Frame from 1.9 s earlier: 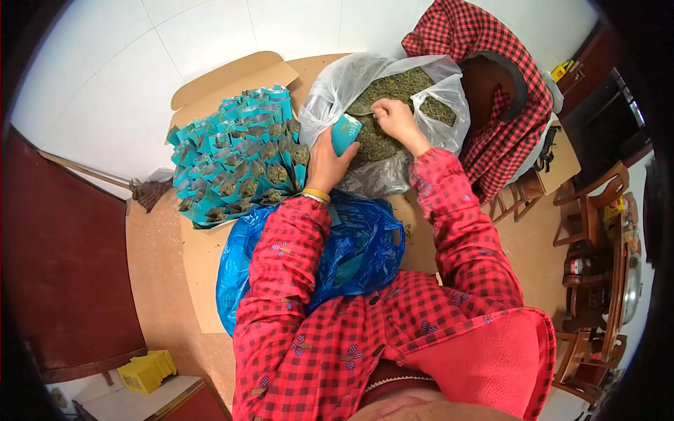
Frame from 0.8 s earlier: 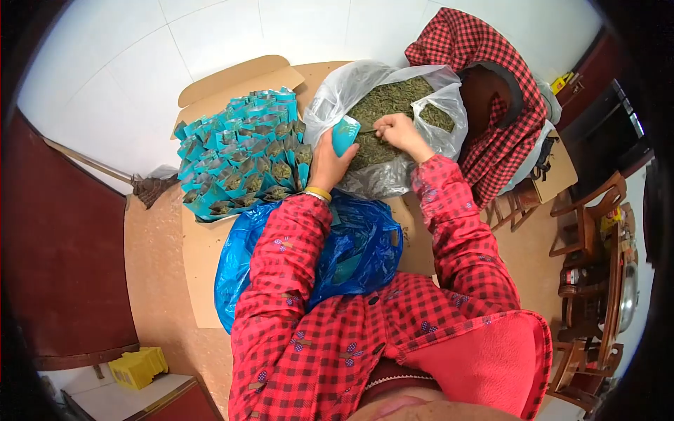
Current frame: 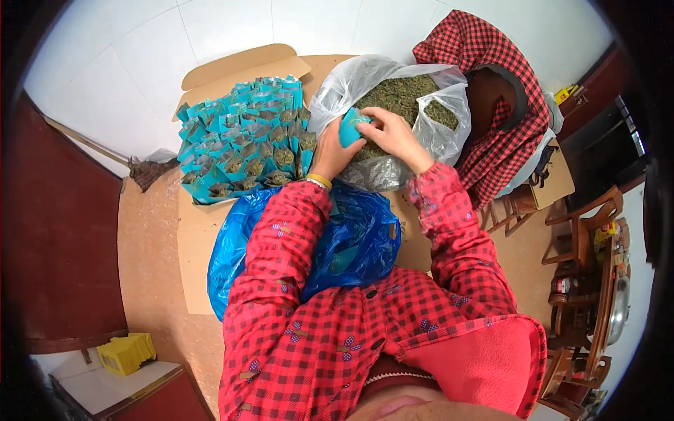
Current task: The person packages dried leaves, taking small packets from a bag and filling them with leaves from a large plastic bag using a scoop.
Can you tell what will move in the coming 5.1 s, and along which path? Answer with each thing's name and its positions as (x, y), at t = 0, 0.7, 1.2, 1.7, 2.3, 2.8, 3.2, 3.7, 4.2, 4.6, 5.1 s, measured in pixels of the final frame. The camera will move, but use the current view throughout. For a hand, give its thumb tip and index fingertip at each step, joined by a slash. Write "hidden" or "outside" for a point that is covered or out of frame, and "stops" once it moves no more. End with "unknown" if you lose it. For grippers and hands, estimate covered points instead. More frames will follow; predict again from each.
small teal packet: (352, 126) (305, 151) hidden hidden hidden hidden hidden hidden hidden hidden hidden
small teal packet: hidden hidden hidden hidden (358, 172) (368, 161) (377, 152) (355, 145) (343, 146) (350, 150) (352, 152)
left hand: (364, 142)/(342, 114) (276, 104)/(290, 101) (368, 175)/(364, 166) (324, 217)/(324, 210) (367, 186)/(357, 138) (348, 130)/(355, 141) (370, 177)/(346, 133) (372, 164)/(349, 138) (354, 159)/(345, 151) (367, 167)/(352, 150) (367, 168)/(350, 144)
right hand: (364, 125)/(368, 116) (304, 147)/(313, 139) (587, 319)/(610, 297) unknown

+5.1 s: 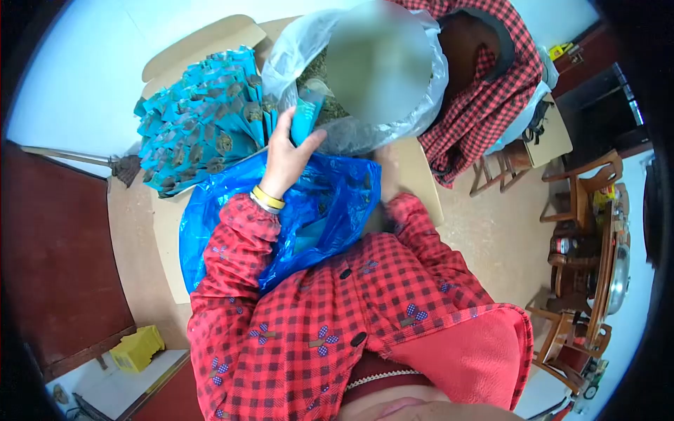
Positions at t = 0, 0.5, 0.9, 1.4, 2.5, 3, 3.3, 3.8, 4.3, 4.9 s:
clear plastic spoon: (320, 88) (331, 93) (339, 97) hidden (335, 74) (338, 111) (334, 88) (331, 72) (333, 69) (335, 65)
small teal packet: (304, 118) (314, 108) (309, 105) (308, 95) stops
left hand: (322, 134)/(302, 109) (324, 128)/(307, 93) (322, 120)/(308, 101) (316, 103)/(305, 86) (321, 106)/(297, 81) stops
right hand: (372, 157)/(382, 143) (351, 114)/(347, 98) (336, 83)/(331, 81) (329, 94)/(332, 94) (352, 83)/(342, 80) (343, 101)/(342, 106) (337, 79)/(336, 80) (351, 78)/(341, 72) (334, 84)/(333, 89) (352, 66)/(346, 64)

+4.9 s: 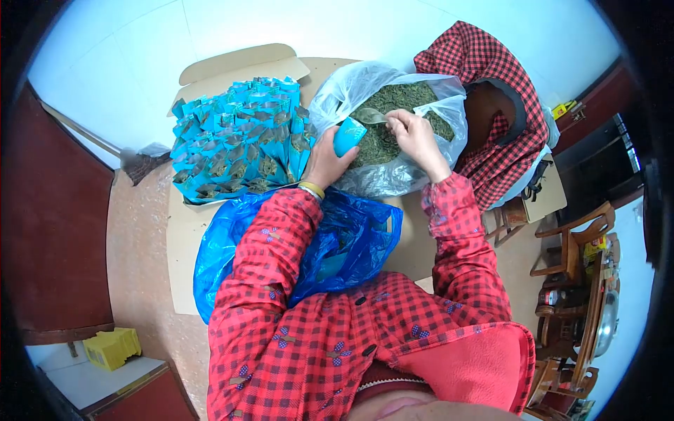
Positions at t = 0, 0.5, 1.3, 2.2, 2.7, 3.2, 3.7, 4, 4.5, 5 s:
clear plastic spoon: (376, 116) (375, 136) (363, 126) hidden hidden (366, 143) stops
small teal packet: (349, 137) (348, 137) (344, 138) (340, 146) (314, 149) (314, 158) (313, 168) (312, 147) stops
left hand: (356, 149)/(338, 126) (355, 148)/(337, 126) (354, 148)/(334, 125) (351, 154)/(337, 129) (280, 119)/(289, 116) (290, 125)/(286, 115) (297, 148)/(297, 138) (301, 161)/(298, 150) (310, 188)/(305, 172) (297, 246)/(307, 236)
right hand: (393, 120)/(387, 117) (378, 135)/(380, 134) (378, 128)/(373, 122) (350, 142)/(352, 133) (326, 139)/(337, 139) (297, 153)/(305, 150) (313, 213)/(310, 199) (317, 192)/(308, 179) (322, 138)/(317, 135) (314, 171)/(306, 167)

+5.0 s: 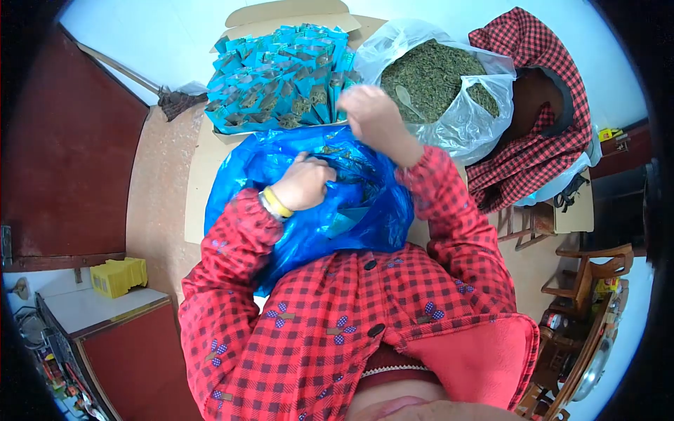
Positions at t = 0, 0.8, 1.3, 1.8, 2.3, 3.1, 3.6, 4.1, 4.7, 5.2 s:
clear plastic spoon: (406, 100) (406, 100) (406, 100) (415, 93) (422, 86) (417, 97) (413, 103) (395, 115) (405, 106) (410, 81)
small teal packet: hidden (367, 167) (378, 130) (410, 89) (397, 90) (393, 89) (395, 91) (392, 88) stops
left hand: (319, 189)/(332, 181) (293, 197)/(306, 180) (389, 159)/(397, 125) (421, 109)/(406, 79) (406, 104)/(393, 82) stops
right hand: (350, 113)/(342, 108) (383, 175)/(376, 163) (387, 144)/(370, 137) (411, 114)/(411, 109) (431, 88)/(431, 90) (399, 94)/(402, 88) (420, 100)/(416, 92) (409, 116)/(405, 111) (410, 103)/(413, 108) (420, 81)/(419, 82)

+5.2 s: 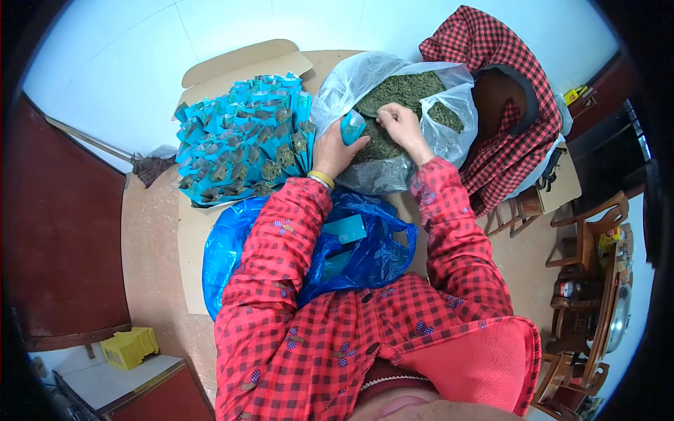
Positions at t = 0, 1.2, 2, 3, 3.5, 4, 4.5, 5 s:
clear plastic spoon: (371, 115) (370, 120) (382, 125) (365, 118) (374, 115) (380, 112) (379, 109) (374, 119)
right hand: (380, 113)/(380, 113) (383, 117)/(378, 118) (390, 128)/(394, 129) (384, 129)/(372, 120) (371, 137)/(372, 136) (397, 110)/(389, 108) (395, 122)/(388, 112) (365, 140)/(370, 133)

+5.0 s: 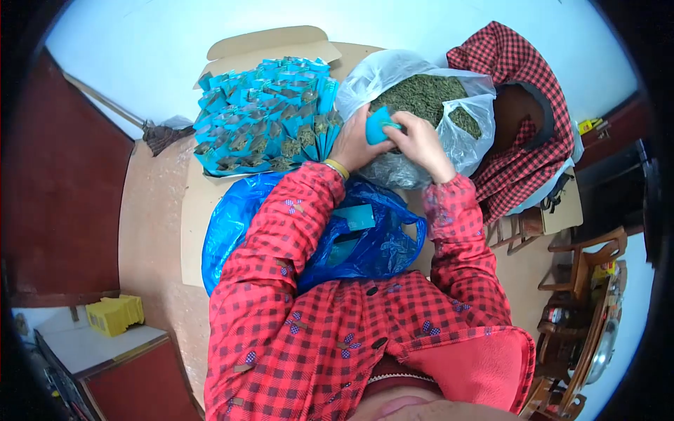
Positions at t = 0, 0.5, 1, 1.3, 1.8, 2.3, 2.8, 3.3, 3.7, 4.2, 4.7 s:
clear plastic spoon: (399, 113) (393, 122) (387, 131) (387, 131) (393, 134) (399, 138) (404, 141) (387, 129) (402, 106) (410, 105) (382, 146)
small teal packet: (379, 125) (336, 86) hidden hidden hidden hidden hidden hidden hidden hidden hidden
small teal packet: (353, 218) (353, 218) (353, 218) (370, 192) (402, 144) (390, 132) (386, 117) (371, 117) (377, 120) stops
left hand: (392, 143)/(370, 103) (346, 139)/(330, 121) (348, 137)/(339, 116) (356, 136)/(352, 119) (375, 126)/(378, 123) (397, 139)/(381, 115) (403, 134)/(388, 114) (385, 128)/(365, 105) (386, 134)/(371, 110) (386, 136)/(371, 107) (385, 132)/(367, 114)
right hand: (388, 131)/(393, 126) (349, 86)/(354, 78) (352, 168)/(350, 158) (356, 236)/(343, 215) (412, 178)/(413, 150) (393, 166)/(400, 135) (408, 142)/(404, 131) (396, 131)/(393, 132) (415, 111)/(412, 109) (423, 116)/(422, 115) (391, 143)/(389, 143)

